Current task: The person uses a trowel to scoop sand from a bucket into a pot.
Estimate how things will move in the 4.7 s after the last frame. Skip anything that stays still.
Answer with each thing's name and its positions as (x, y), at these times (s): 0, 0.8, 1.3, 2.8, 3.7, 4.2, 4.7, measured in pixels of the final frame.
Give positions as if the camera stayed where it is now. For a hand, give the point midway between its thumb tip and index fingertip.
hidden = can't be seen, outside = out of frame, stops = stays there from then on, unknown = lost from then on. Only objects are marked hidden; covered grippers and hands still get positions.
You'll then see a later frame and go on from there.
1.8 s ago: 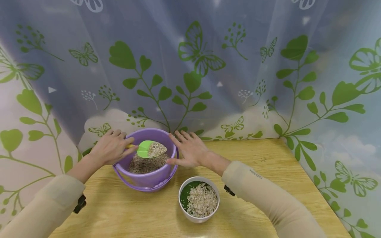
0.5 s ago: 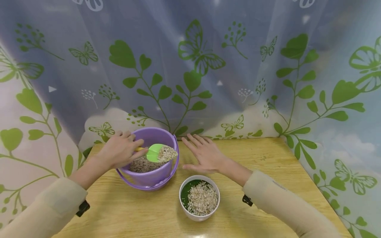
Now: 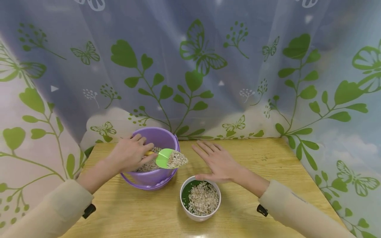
green toy trowel: (162, 158) (174, 168) (177, 173) (185, 177) (188, 178) (187, 178) (191, 180)
left hand: (156, 150) (168, 159) (171, 162) (179, 166) (181, 167) (180, 167) (185, 169)
right hand: (194, 158) (206, 175) (205, 184) stops

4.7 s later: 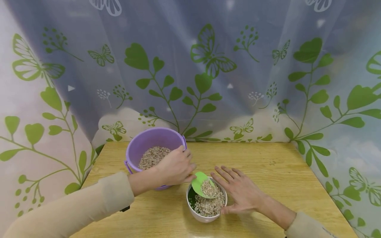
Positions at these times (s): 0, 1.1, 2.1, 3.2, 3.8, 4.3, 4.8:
green toy trowel: (198, 180) (199, 184) (195, 181) (193, 182) (190, 180) (186, 176) (179, 168)
left hand: (192, 169) (194, 173) (189, 167) (186, 169) (182, 167) (179, 164) (171, 156)

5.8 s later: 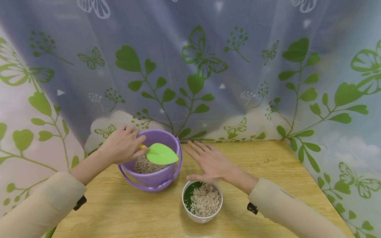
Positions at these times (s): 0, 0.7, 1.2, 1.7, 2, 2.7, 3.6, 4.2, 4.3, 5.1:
green toy trowel: (155, 153) (146, 146) (143, 144) (140, 144) (138, 143) (137, 143) (140, 146) (144, 150) (144, 150) (149, 155)
left hand: (145, 145) (138, 139) (135, 139) (132, 139) (132, 137) (132, 138) (138, 136) (142, 140) (142, 141) (147, 150)
right hand: (185, 159) (176, 149) (174, 147) (173, 144) unknown

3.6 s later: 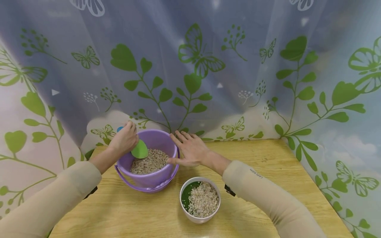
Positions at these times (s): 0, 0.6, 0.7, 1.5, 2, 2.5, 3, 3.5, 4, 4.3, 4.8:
green toy trowel: (137, 146) (141, 150) (141, 150) (146, 155) (148, 157) (150, 158) (152, 160) (153, 160) (152, 159) (152, 157) (152, 156)
left hand: (134, 137) (139, 140) (139, 142) (144, 150) (146, 151) (149, 152) (151, 153) (151, 153) (151, 151) (150, 150) (149, 147)

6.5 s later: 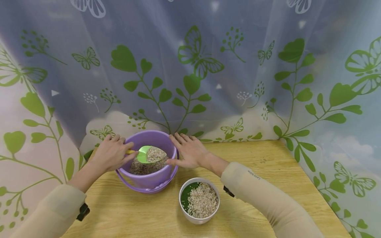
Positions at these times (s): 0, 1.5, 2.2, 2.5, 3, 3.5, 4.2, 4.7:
green toy trowel: (143, 154) (144, 155) (148, 158) (152, 160) (159, 167) (165, 175) (168, 179) (169, 178)
left hand: (137, 149) (136, 151) (141, 153) (146, 153) (153, 159) (159, 166) (164, 167) (162, 169)
right hand: (170, 145) (180, 152) (191, 161) (194, 164) (199, 173) (203, 182) (204, 186) (205, 186)

